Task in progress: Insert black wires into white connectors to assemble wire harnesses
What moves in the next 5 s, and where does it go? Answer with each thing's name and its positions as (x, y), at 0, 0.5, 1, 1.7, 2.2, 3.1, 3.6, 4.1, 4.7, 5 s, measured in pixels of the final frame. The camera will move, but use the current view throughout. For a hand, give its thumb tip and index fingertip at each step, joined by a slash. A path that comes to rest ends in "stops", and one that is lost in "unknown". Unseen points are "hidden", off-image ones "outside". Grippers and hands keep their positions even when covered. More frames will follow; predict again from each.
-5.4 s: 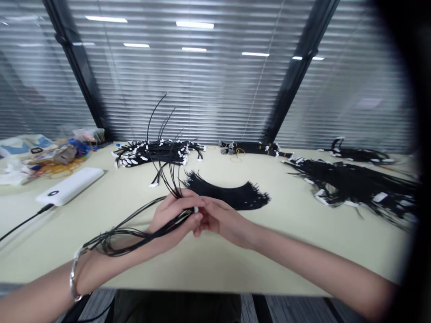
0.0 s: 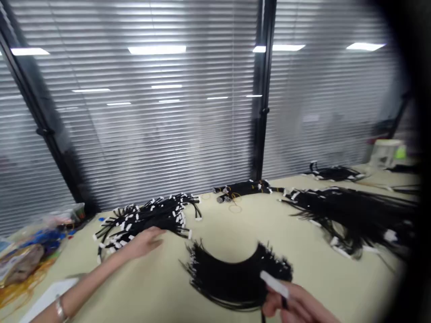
black cable harness with white connectors: (165, 229) (167, 241) hidden hidden hidden hidden hidden hidden hidden hidden
left hand: (165, 241)/(172, 233) outside outside/(168, 304) outside outside outside outside outside outside outside

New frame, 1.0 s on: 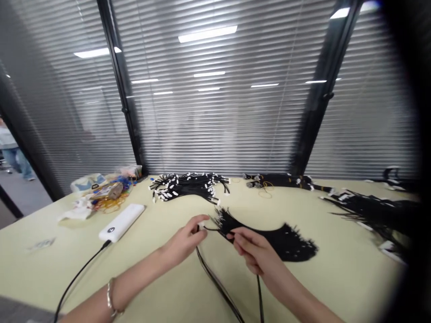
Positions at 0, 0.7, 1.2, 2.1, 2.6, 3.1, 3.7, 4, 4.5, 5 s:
black cable harness with white connectors: (226, 294) (235, 318) (234, 322) outside (233, 321) (232, 321) (233, 321) (233, 321) (233, 316) (233, 293)
thin black wire: hidden hidden hidden hidden hidden hidden hidden (225, 221) (227, 249) (225, 259)
left hand: (201, 232)/(207, 222) (206, 279)/(217, 259) (206, 294)/(217, 266) (209, 286)/(216, 258) (210, 283)/(216, 256) (210, 283)/(216, 256) (210, 283)/(217, 256) (211, 282)/(217, 256) (212, 279)/(217, 252) (209, 270)/(216, 257)
right hand: (235, 233)/(230, 239) (221, 228)/(224, 234) (220, 228)/(221, 235) (210, 217)/(210, 217) (209, 217)/(211, 215) (208, 218)/(210, 212) (204, 214)/(207, 209) (200, 206)/(198, 206) (219, 251)/(216, 251) (220, 263)/(217, 264)

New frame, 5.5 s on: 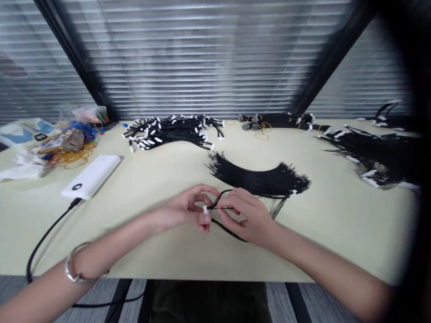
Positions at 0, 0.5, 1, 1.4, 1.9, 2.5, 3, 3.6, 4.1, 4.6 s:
black cable harness with white connectors: (238, 238) (237, 236) (238, 236) (237, 236) (235, 235) (229, 233) (244, 234) (248, 231) (268, 206) (224, 215)
thin black wire: (229, 208) (230, 210) (233, 211) (232, 210) (230, 212) (229, 215) (228, 210) (247, 209) hidden hidden
thin black wire: hidden hidden hidden hidden hidden hidden hidden hidden (258, 196) (232, 203)
left hand: (212, 220)/(218, 196) (210, 211)/(208, 203) (208, 205)/(205, 201) (208, 205)/(204, 201) (209, 207)/(205, 202) (211, 210)/(204, 205) (215, 207)/(208, 203) (213, 205)/(209, 201) (207, 198)/(207, 194) (207, 198)/(207, 194)
right hand: (222, 210)/(222, 212) (222, 210)/(221, 212) (224, 209)/(223, 212) (224, 209)/(223, 212) (222, 212)/(221, 215) (220, 212)/(219, 216) (222, 191)/(220, 197) (206, 162)/(204, 162) (219, 203)/(211, 199) (224, 203)/(222, 206)

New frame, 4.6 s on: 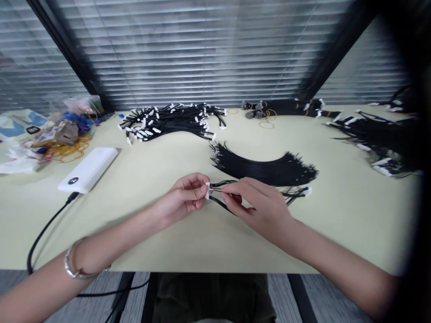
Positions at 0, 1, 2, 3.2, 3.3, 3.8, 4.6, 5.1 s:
black cable harness with white connectors: (228, 208) (229, 217) (254, 222) (223, 201) (223, 202) (223, 203) (222, 206) (250, 214)
thin black wire: (236, 195) (285, 200) (256, 203) hidden hidden hidden hidden (252, 198)
thin black wire: hidden hidden hidden (231, 191) (229, 193) (228, 194) (283, 214) (264, 208)
left hand: (209, 190)/(209, 186) (211, 196)/(210, 190) (217, 196)/(220, 193) (208, 187)/(210, 182) (208, 188)/(211, 183) (210, 188)/(212, 184) (212, 193)/(211, 190) (214, 190)/(213, 189)
right hand: (227, 195)/(225, 198) (224, 201)/(223, 203) (213, 158)/(212, 158) (223, 193)/(223, 196) (223, 193)/(223, 197) (222, 195)/(224, 197) (219, 197)/(221, 199) (225, 164)/(223, 168)

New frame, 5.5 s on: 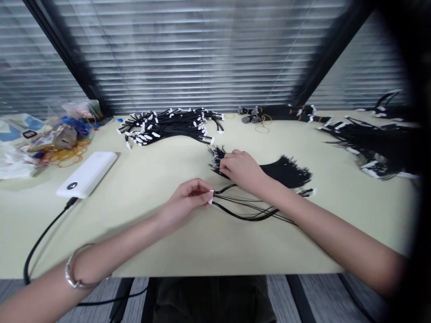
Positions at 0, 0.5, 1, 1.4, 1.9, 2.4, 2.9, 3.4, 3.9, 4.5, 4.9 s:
black cable harness with white connectors: (251, 217) (249, 214) (222, 201) (221, 202) (218, 204) (229, 205) (224, 204) stops
thin black wire: hidden (231, 163) (231, 191) (229, 195) (226, 194) (277, 204) (275, 205) (276, 198) (279, 202) (278, 208) (277, 207)
left hand: (213, 194)/(214, 192) (211, 190)/(212, 188) (207, 186)/(208, 184) (207, 188)/(208, 185) stops
right hand: (225, 167)/(227, 171) (228, 159)/(228, 160) (224, 191)/(222, 195) (223, 194)/(224, 198) (220, 198)/(221, 200) (223, 193)/(223, 193) (220, 194)/(221, 194) (221, 196)/(222, 193) (222, 195)/(221, 193) (219, 196)/(221, 194) (220, 195)/(223, 198)

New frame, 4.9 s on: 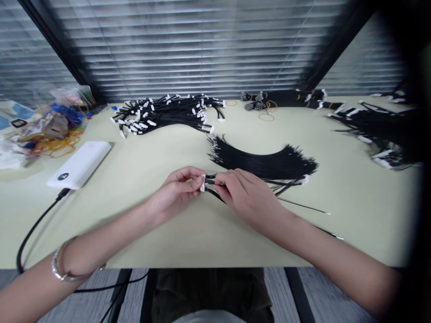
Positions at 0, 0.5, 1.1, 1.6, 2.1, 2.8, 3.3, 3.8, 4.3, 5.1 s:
black cable harness with white connectors: (222, 198) (223, 198) (220, 199) (237, 207) (248, 206) (248, 205) (248, 206) (247, 206) (246, 206) (216, 188)
thin black wire: (279, 199) (280, 198) (279, 201) (283, 201) (263, 194) (265, 198) (264, 198) (265, 199) (264, 198) hidden
thin black wire: hidden hidden hidden hidden hidden hidden hidden hidden (229, 147) (239, 185)
right hand: (218, 187)/(221, 189) (217, 188)/(220, 190) (215, 188)/(218, 190) (218, 177)/(222, 186) (231, 156)/(228, 159) (230, 153)/(229, 154) (228, 154)/(223, 150) (230, 154)/(226, 154) (230, 146)/(228, 147) (224, 188)/(221, 187)

